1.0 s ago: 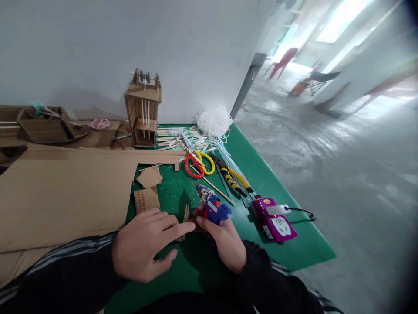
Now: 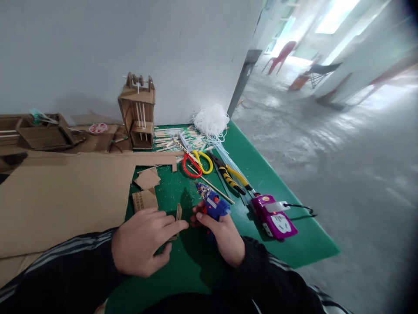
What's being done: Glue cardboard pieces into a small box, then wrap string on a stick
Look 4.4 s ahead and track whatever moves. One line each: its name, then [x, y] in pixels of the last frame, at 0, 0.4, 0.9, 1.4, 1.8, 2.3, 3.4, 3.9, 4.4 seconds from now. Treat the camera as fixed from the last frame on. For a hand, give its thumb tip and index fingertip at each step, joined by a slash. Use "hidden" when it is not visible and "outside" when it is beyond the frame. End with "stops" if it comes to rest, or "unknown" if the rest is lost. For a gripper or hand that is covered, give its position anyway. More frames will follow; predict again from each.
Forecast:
blue hot glue gun: [213, 203] [214, 208] [216, 215] [210, 217] [213, 215] [220, 227] [210, 237] stops
L-shaped joined cardboard panels: [176, 225] [170, 221] [156, 211] [155, 208] [159, 212] [160, 212] [162, 215] stops
left hand: [166, 242]/[187, 227] [160, 238]/[174, 225] [144, 224]/[152, 206] [145, 225]/[150, 208] [149, 227]/[154, 211] [151, 230]/[155, 214] [153, 232]/[156, 214] stops
right hand: [195, 211]/[199, 207] [196, 213]/[197, 210] [199, 220]/[199, 220] [195, 226]/[195, 222] [197, 224]/[198, 220] [206, 240]/[211, 239] [198, 246]/[210, 246] stops

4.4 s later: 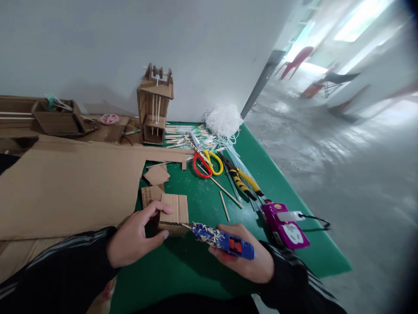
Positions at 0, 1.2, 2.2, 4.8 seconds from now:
blue hot glue gun: [223, 242] [230, 243] [232, 232] hidden
right hand: [211, 248]/[224, 250] [216, 247]/[231, 252] [217, 238]/[226, 243] unknown

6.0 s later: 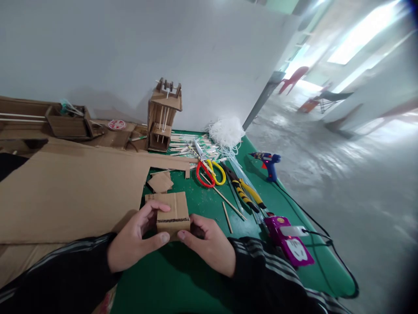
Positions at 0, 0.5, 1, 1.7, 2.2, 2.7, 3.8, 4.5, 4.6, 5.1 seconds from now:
L-shaped joined cardboard panels: [172, 215] [171, 216] [174, 225] [190, 236] stops
left hand: [167, 229]/[166, 211] [161, 208]/[162, 191] [164, 216]/[164, 207] [174, 236]/[187, 220] [174, 233]/[187, 233] [173, 233]/[186, 234] [173, 233]/[184, 215] [170, 230]/[175, 209] stops
right hand: [177, 232]/[181, 234] [179, 232]/[185, 237] [189, 234]/[191, 228] [198, 237]/[194, 234] [196, 235]/[191, 237] [195, 235]/[191, 237] [196, 242]/[188, 219] [204, 236]/[197, 227] stops

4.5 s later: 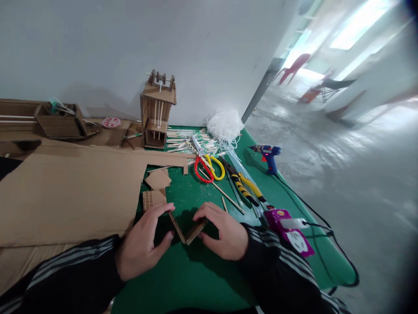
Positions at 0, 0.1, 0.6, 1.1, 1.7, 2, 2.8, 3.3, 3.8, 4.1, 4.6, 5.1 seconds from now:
printed cardboard square: [154, 199] [154, 199] [154, 199] [154, 199] [154, 199] [154, 199] [155, 202] [172, 196] [198, 214] [203, 211] [203, 208] [170, 200]
left hand: [168, 228]/[172, 206] [167, 227]/[172, 207] [167, 227]/[172, 206] [167, 227]/[172, 206] [167, 228]/[172, 206] [166, 227]/[171, 205] [151, 211]/[158, 189] [168, 216]/[165, 189] [193, 238]/[189, 192] [185, 215]/[186, 194] [184, 201]/[182, 201] [169, 185]/[172, 185]
right hand: [202, 232]/[195, 223] [201, 231]/[196, 224] [202, 232]/[195, 222] [202, 232]/[195, 223] [201, 231]/[194, 223] [198, 239]/[192, 216] [234, 222]/[212, 191] [220, 221]/[214, 192] [207, 228]/[209, 212] [216, 215]/[217, 218] [210, 215]/[212, 217] [209, 183]/[199, 187]

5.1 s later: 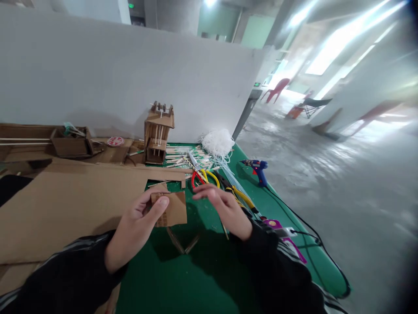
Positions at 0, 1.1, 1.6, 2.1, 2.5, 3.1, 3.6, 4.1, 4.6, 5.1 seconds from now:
printed cardboard square: [170, 209] [163, 209] [163, 211] [165, 212] [165, 212] [166, 213] [165, 214] [165, 216] [163, 211] [147, 202]
red and yellow scissors: [201, 175] [200, 178] [204, 173] [205, 171] [205, 173] [203, 176] [204, 175] [207, 177] [212, 173] [194, 219]
left hand: [169, 197]/[171, 197] [171, 201]/[172, 195] [172, 201]/[170, 197] [173, 203]/[169, 202] [173, 204]/[170, 203] [174, 204]/[171, 201] [173, 203]/[174, 196] [170, 202]/[176, 201] [168, 199]/[171, 197] [149, 186]/[151, 183]
right hand: [202, 195]/[195, 199] [197, 182]/[205, 179] [212, 176]/[210, 167] [206, 175]/[209, 161] [202, 175]/[209, 165] [204, 175]/[205, 176] [200, 176]/[201, 178] [208, 178]/[212, 173] [203, 177]/[206, 174] [192, 239]/[188, 224]

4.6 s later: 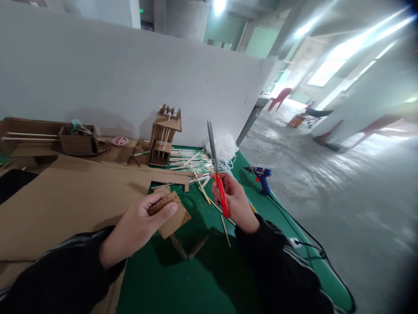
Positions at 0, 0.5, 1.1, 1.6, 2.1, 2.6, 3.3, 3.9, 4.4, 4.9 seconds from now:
printed cardboard square: [170, 215] [156, 206] [160, 207] [161, 206] [160, 207] [166, 212] [167, 213] [168, 214] [148, 201] [145, 213]
red and yellow scissors: [218, 179] [203, 226] [209, 226] [208, 227] [206, 226] [208, 227] [206, 227] [205, 227] [219, 201] [207, 201]
left hand: [176, 204]/[177, 201] [160, 190]/[160, 186] [166, 187]/[163, 186] [166, 186]/[161, 193] [167, 187]/[161, 195] [172, 192]/[169, 197] [173, 195]/[170, 198] [175, 196]/[170, 204] [160, 192]/[160, 183] [160, 188]/[160, 185]
right hand: [210, 183]/[212, 180] [204, 247]/[195, 230] [204, 253]/[199, 230] [202, 244]/[208, 240] [199, 241]/[212, 239] [201, 247]/[209, 239] [195, 243]/[208, 238] [192, 239]/[210, 239] [207, 200]/[221, 209] [203, 199]/[215, 203]

